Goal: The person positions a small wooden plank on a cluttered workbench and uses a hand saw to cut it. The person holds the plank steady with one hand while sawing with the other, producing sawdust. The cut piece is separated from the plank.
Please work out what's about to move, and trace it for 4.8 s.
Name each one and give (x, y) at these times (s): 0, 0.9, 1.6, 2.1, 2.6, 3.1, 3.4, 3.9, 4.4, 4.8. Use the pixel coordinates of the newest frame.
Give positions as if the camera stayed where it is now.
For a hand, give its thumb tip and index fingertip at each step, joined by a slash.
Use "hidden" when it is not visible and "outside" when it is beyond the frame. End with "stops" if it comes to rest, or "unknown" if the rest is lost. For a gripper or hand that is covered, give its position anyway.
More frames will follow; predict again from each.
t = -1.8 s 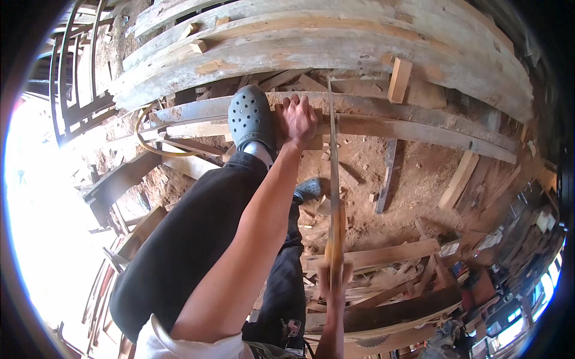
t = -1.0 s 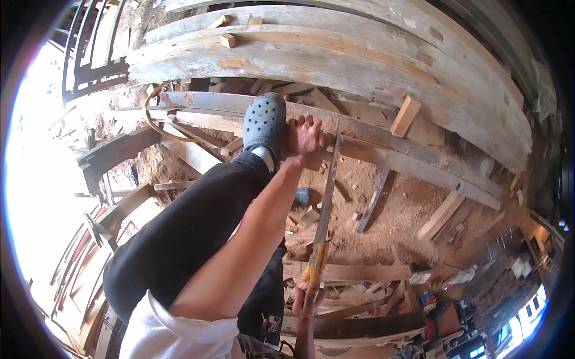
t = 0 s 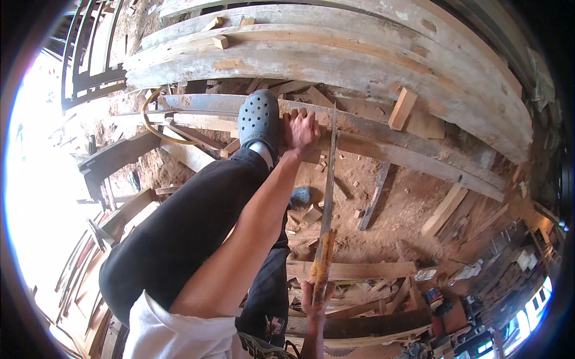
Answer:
hand saw with orange handle: (327, 217) (322, 222) (332, 219) (335, 233) (335, 241) (333, 188) (329, 229) (332, 226) (330, 228) (334, 200)
right hand: (303, 281)/(308, 284) (295, 286)/(305, 282) (313, 289)/(320, 285) (311, 300)/(322, 299) (311, 319)/(325, 307) (311, 261)/(318, 258) (311, 301)/(319, 300) (307, 299)/(319, 291) (306, 298)/(321, 281) (312, 276)/(325, 267)

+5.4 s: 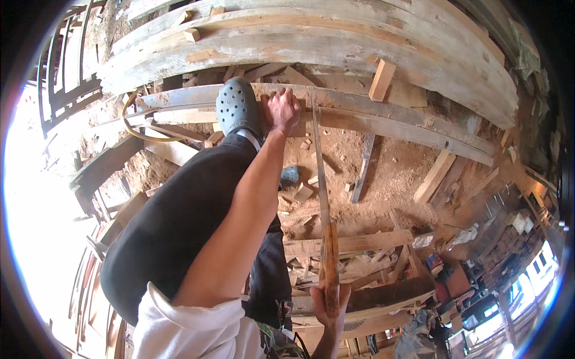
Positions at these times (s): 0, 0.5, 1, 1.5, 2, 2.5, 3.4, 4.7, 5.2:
hand saw with orange handle: (324, 211) (326, 203) (321, 201) (321, 201) (318, 192) (328, 186) (315, 193) (314, 190) (328, 199)
left hand: (292, 101)/(291, 98) (293, 98)/(291, 97) (292, 98)/(292, 96) (293, 101)/(290, 97) (292, 102)/(291, 99) (291, 97)/(291, 96) (296, 97)/(292, 93) (285, 96)/(284, 82) (304, 104)/(302, 85)
right hand: (310, 290)/(321, 279) (311, 275)/(322, 270) (309, 275)/(316, 268) (307, 275)/(313, 278) (302, 262)/(312, 260) (310, 254)/(318, 253) (298, 248)/(302, 253) (290, 249)/(295, 251) (303, 257)/(306, 261)

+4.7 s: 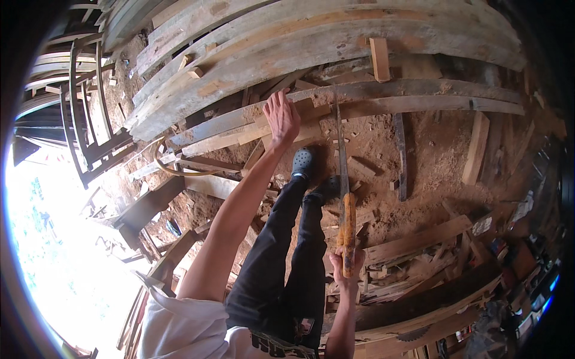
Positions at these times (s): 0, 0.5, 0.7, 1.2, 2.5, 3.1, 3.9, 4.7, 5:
hand saw with orange handle: (345, 186) (358, 190) (367, 195) (384, 195) (385, 188) (367, 184) (358, 178) (345, 174) (345, 176)
left hand: (292, 102)/(287, 89) (313, 104)/(305, 87) (308, 103)/(298, 89) (302, 103)/(292, 89) (331, 117)/(297, 86) (327, 116)/(301, 93) (306, 87)/(304, 94) (302, 90)/(303, 97) (303, 91)/(305, 99)
right hand: (331, 254)/(337, 256) (342, 259)/(348, 263) (350, 264)/(359, 264) (367, 261)/(372, 261) (372, 256)/(376, 259) (357, 257)/(362, 259) (348, 248)/(351, 250) (344, 250)/(348, 252) (349, 248)/(355, 246)

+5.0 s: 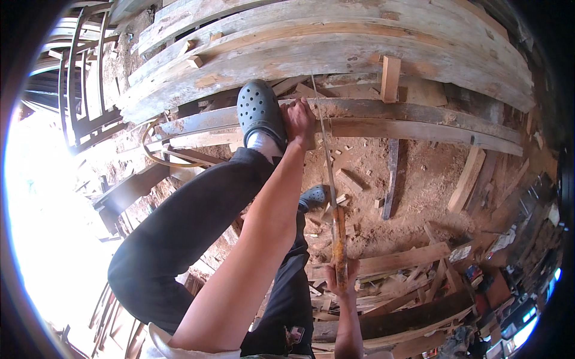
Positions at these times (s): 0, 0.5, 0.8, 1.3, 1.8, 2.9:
hand saw with orange handle: (333, 196) (344, 211) (340, 220) (345, 234) (346, 243) (348, 218)
right hand: (326, 268)/(333, 267) (339, 288)/(351, 282) (329, 295)/(345, 286) (334, 303)/(346, 301) (340, 321)/(354, 317) (335, 298)/(344, 298)

